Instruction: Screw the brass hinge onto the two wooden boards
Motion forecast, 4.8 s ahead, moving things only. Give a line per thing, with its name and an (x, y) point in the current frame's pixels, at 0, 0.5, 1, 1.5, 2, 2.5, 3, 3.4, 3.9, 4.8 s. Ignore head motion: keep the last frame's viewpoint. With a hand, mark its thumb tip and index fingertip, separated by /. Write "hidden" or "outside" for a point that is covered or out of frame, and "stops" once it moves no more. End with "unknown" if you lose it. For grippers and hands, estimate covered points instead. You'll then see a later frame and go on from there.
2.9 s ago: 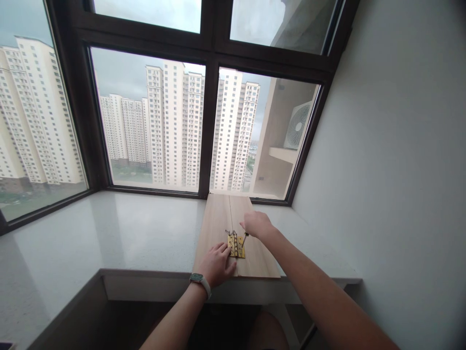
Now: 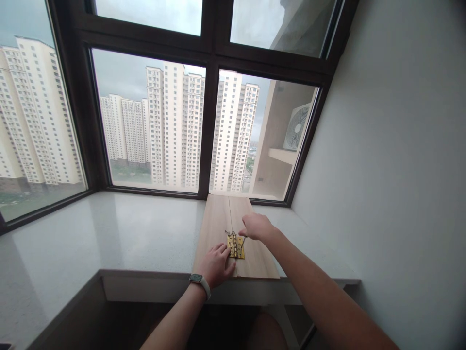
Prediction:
right hand: (239, 232)/(246, 227) (242, 221)/(248, 224) (240, 228)/(244, 226) (235, 224)/(246, 227) (238, 225)/(245, 224) (233, 228)/(243, 227) (238, 224)/(245, 224) (237, 232)/(240, 227) (239, 226)/(245, 226) (244, 230)/(243, 226)

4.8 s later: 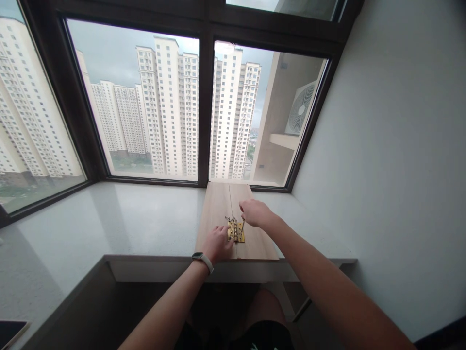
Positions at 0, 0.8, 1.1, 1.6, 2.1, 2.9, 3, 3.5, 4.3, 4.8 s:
yellow and black screwdriver: (243, 220) (247, 215) (257, 210) (267, 221) (258, 222) (245, 223) (244, 223) (239, 224) (235, 221) (235, 222)
small dark screw: (242, 231) (243, 228) (235, 218) (228, 213) (229, 217) (229, 217) (229, 217) (229, 217) hidden hidden
left hand: (233, 239)/(233, 227) (243, 230)/(247, 225) (236, 220)/(239, 216) (228, 211)/(231, 207) (229, 213)/(231, 209) (221, 225)/(224, 221) (221, 226)/(225, 222) (223, 226)/(227, 223) (239, 223)/(240, 215) (236, 224)/(239, 219)
right hand: (243, 215)/(243, 212) (252, 215)/(247, 214) (261, 209)/(257, 210) (272, 221)/(270, 221) (263, 222)/(260, 222) (246, 223)/(244, 224) (245, 223)/(244, 224) (238, 219)/(242, 220) (231, 220)/(232, 217) (231, 206)/(237, 213)

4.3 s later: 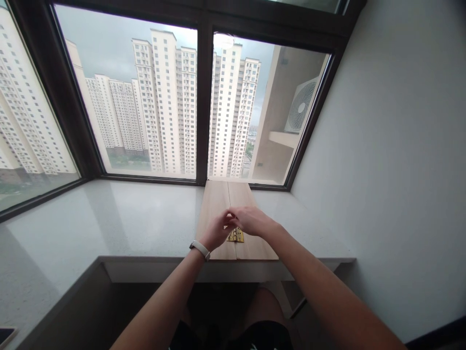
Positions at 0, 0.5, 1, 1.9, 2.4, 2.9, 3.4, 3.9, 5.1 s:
left hand: (239, 225)/(240, 215) (236, 225)/(239, 220) (238, 226)/(242, 221) (235, 251)/(233, 232) stops
right hand: (231, 221)/(231, 217) (230, 206)/(237, 214) (231, 211)/(235, 216) (236, 211)/(237, 214) (231, 211)/(240, 214) (228, 214)/(236, 216) (232, 210)/(237, 212) (226, 214)/(233, 217) (224, 213)/(232, 212)

